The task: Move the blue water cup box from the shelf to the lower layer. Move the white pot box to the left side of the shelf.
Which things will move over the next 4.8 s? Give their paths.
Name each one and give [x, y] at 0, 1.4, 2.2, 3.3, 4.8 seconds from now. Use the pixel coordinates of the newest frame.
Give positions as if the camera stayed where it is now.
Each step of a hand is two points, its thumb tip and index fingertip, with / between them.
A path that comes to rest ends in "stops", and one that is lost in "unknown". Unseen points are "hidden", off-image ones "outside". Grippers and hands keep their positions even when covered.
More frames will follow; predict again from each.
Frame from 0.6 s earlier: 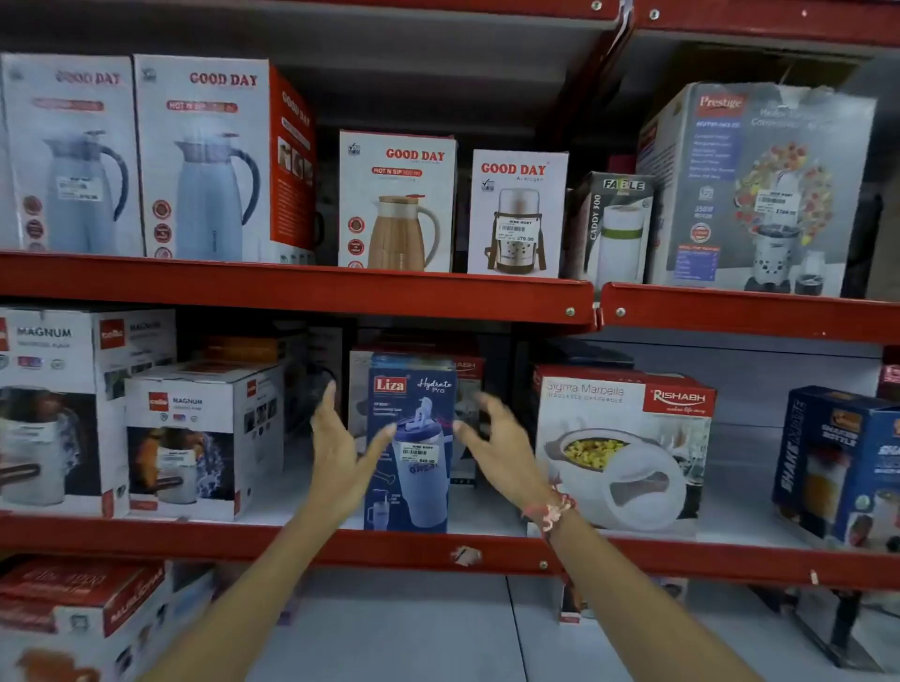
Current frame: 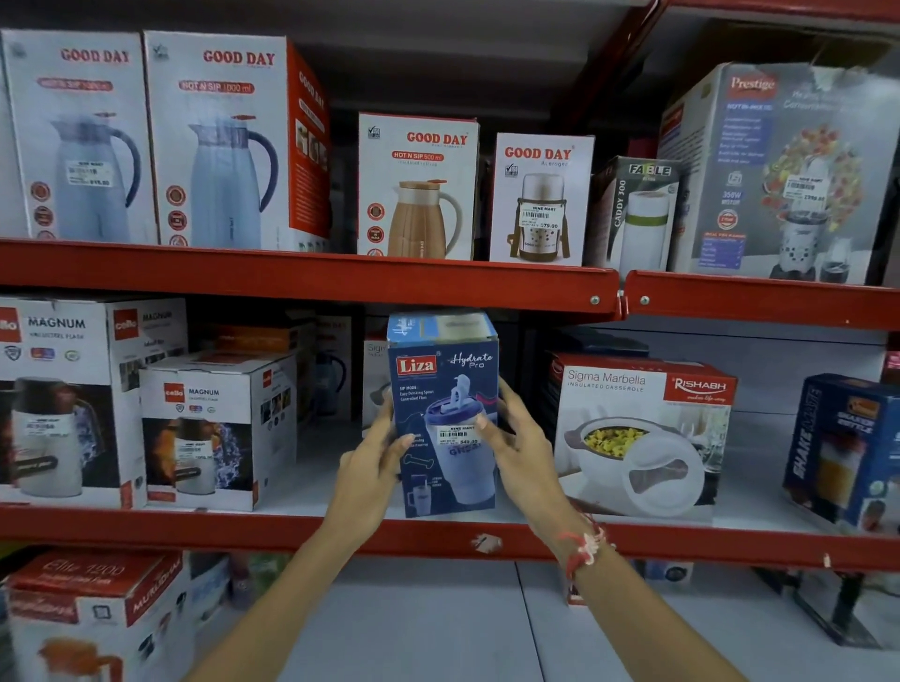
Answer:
blue Liza water cup box: [444, 416] [553, 676] stops
white and red Rishabh casserole box: [640, 439] [640, 439] [640, 439] [643, 432] [496, 430]
left hand: [411, 437]/[403, 389] outside/[505, 678] outside [587, 442]/[556, 409] [422, 448]/[423, 412]
right hand: [475, 418]/[489, 377] outside/[605, 677] outside/[612, 671] [702, 437]/[708, 411] [574, 441]/[587, 396]

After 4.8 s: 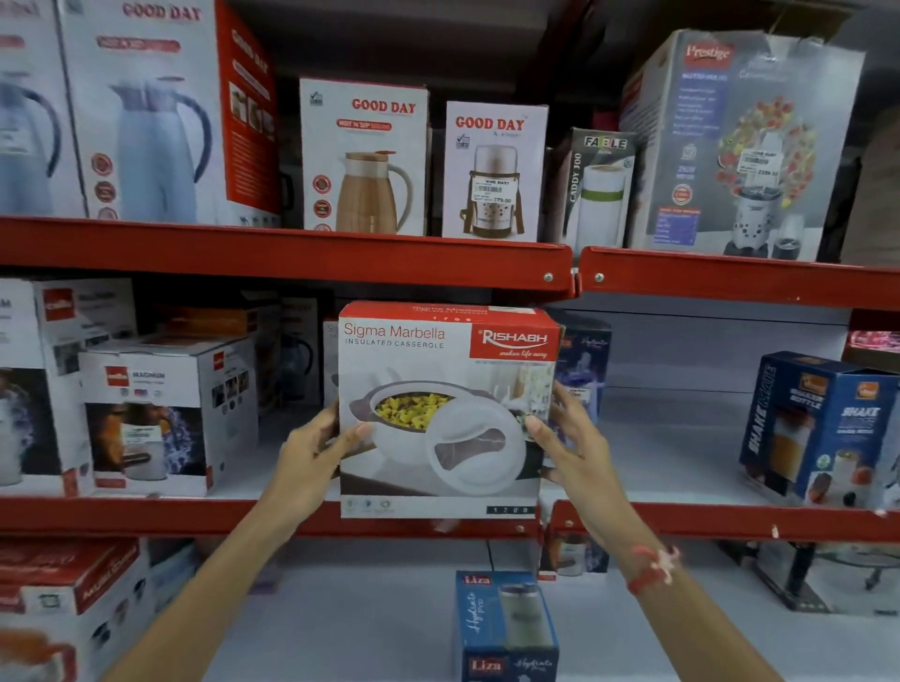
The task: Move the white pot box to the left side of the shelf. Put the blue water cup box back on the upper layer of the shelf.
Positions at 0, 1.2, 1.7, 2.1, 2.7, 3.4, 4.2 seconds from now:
blue Liza water cup box: [505, 636] [505, 636] [505, 636] [505, 678] [544, 676] [613, 454] [608, 414]
white and red Rishabh casserole box: [446, 411] [380, 415] stops
left hand: [370, 430]/[373, 394] [316, 431]/[311, 401] [370, 521]/[364, 510] outside/[449, 655] outside/[492, 654] [542, 454]/[551, 424] [562, 410]/[556, 391]
right hand: [525, 420]/[539, 375] [441, 425]/[469, 388] [525, 520]/[521, 511] outside/[550, 635] outside/[576, 634] [671, 447]/[653, 386] [642, 405]/[640, 369]

